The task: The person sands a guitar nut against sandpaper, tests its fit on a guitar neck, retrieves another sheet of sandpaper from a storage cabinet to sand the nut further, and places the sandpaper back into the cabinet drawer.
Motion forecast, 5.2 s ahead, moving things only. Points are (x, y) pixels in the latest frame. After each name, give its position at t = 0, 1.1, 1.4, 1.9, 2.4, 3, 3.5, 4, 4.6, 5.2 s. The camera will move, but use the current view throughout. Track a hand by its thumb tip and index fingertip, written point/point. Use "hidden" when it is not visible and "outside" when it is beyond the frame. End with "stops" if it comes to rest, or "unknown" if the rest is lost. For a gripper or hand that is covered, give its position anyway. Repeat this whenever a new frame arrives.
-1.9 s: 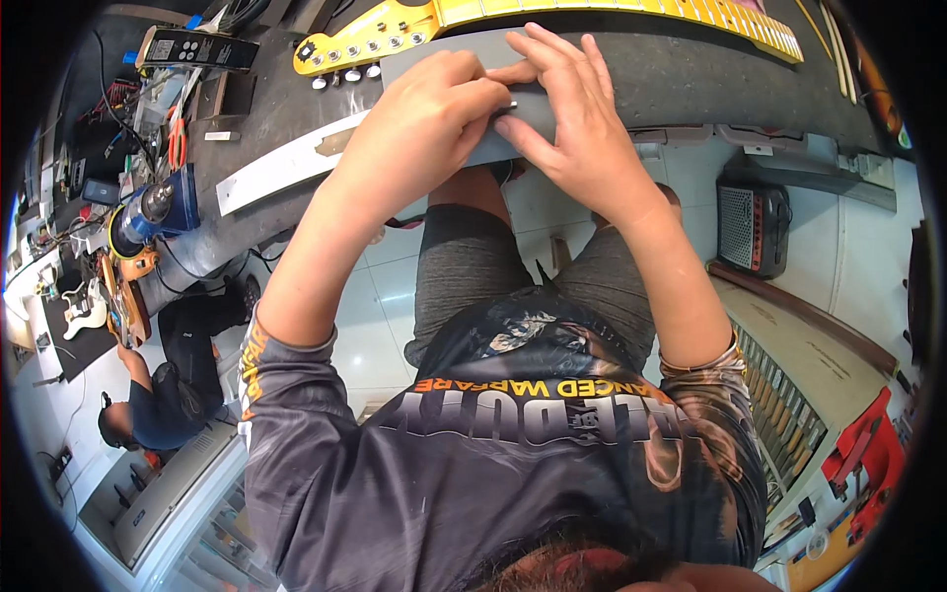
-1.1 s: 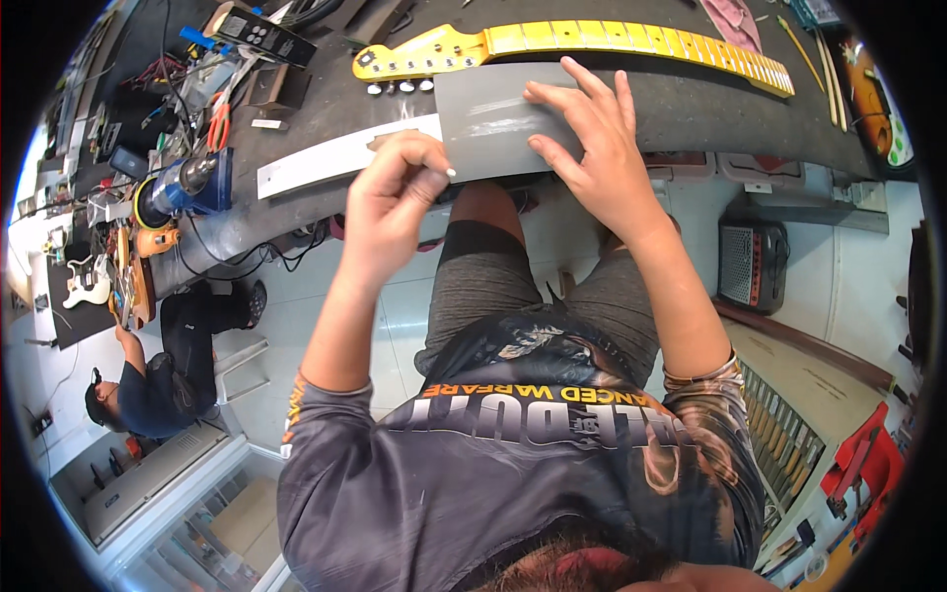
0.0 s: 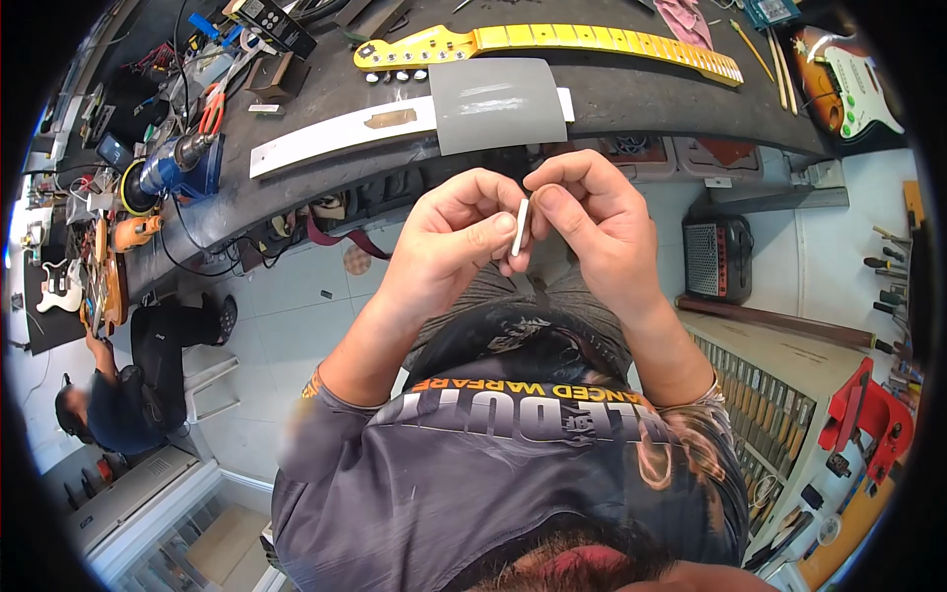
small white guitar nut: (519, 226) (529, 224) (530, 220) (528, 231) (529, 224) (540, 226) (501, 217) (532, 257) (620, 265) (629, 260)
grey sandpaper sheet: (496, 105) (496, 105) (496, 105) (496, 105) (496, 105) (496, 105) (496, 105) (657, 256) (660, 412) (661, 405)
left hand: (507, 215)/(520, 202) (518, 227)/(520, 203) (519, 232)/(521, 216) (522, 232)/(520, 221) (522, 234)/(522, 219) (538, 255)/(534, 191) (501, 248)/(464, 171) (529, 275)/(511, 217) (613, 275)/(620, 256) (624, 266)/(635, 247)
right hand: (538, 199)/(529, 183) (537, 221)/(534, 203) (534, 229)/(539, 215) (529, 235)/(535, 220) (531, 233)/(539, 216) (554, 199)/(529, 203) (532, 157)/(523, 125) (674, 273)/(679, 267) (643, 424)/(648, 431) (653, 406)/(660, 411)

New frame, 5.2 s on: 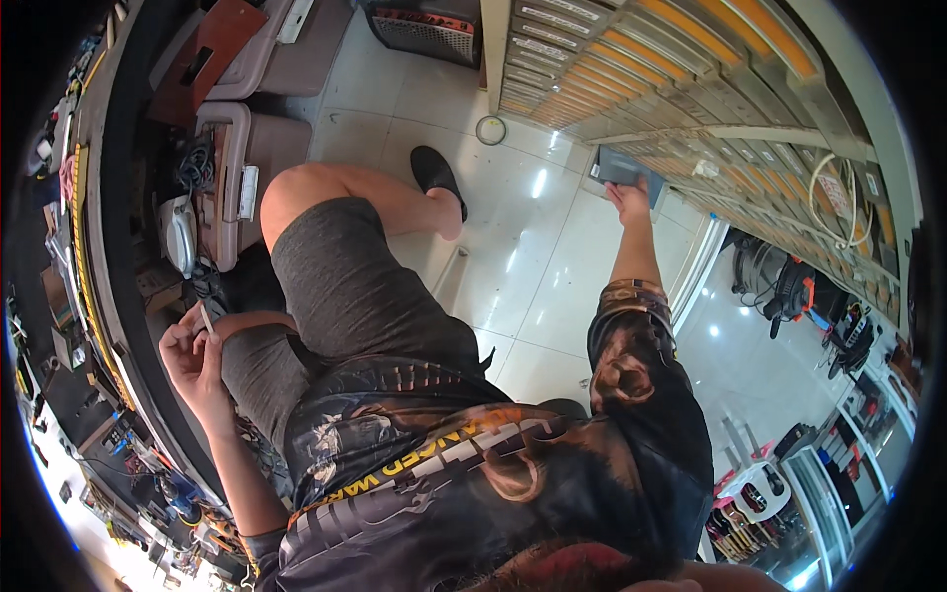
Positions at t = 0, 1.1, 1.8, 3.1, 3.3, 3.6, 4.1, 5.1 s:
small white guitar nut: (206, 318) (229, 408) (289, 449) (283, 450) (252, 432) (250, 397) (251, 331) (269, 363)
left hand: (208, 329)/(188, 320) (234, 411)/(220, 411) (291, 448)/(285, 450) (290, 447)/(280, 455) (261, 438)/(246, 448) (240, 423)/(217, 432) (291, 425)/(271, 414) (284, 420)/(261, 411)
right hand: (619, 183)/(638, 172) (449, 134)/(438, 119) (156, 394)/(135, 392) (275, 386)/(280, 383) (255, 430)/(267, 422) (234, 412)/(244, 408) (254, 339)/(263, 331) (271, 365)/(273, 352)

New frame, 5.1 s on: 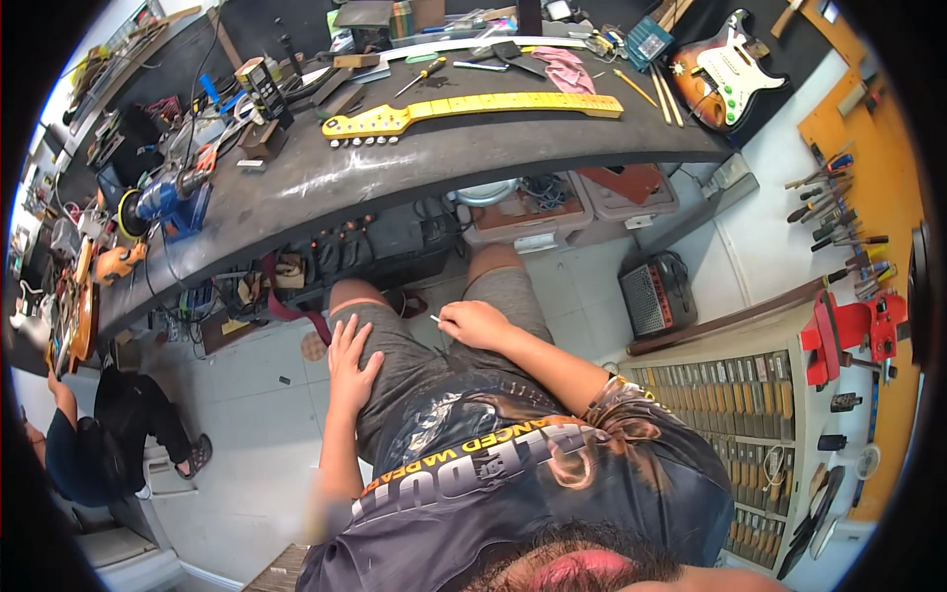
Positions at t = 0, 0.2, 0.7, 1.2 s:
left hand: (381, 354)/(370, 322) (378, 353)/(367, 323) (383, 339)/(375, 311) (398, 315)/(385, 293)

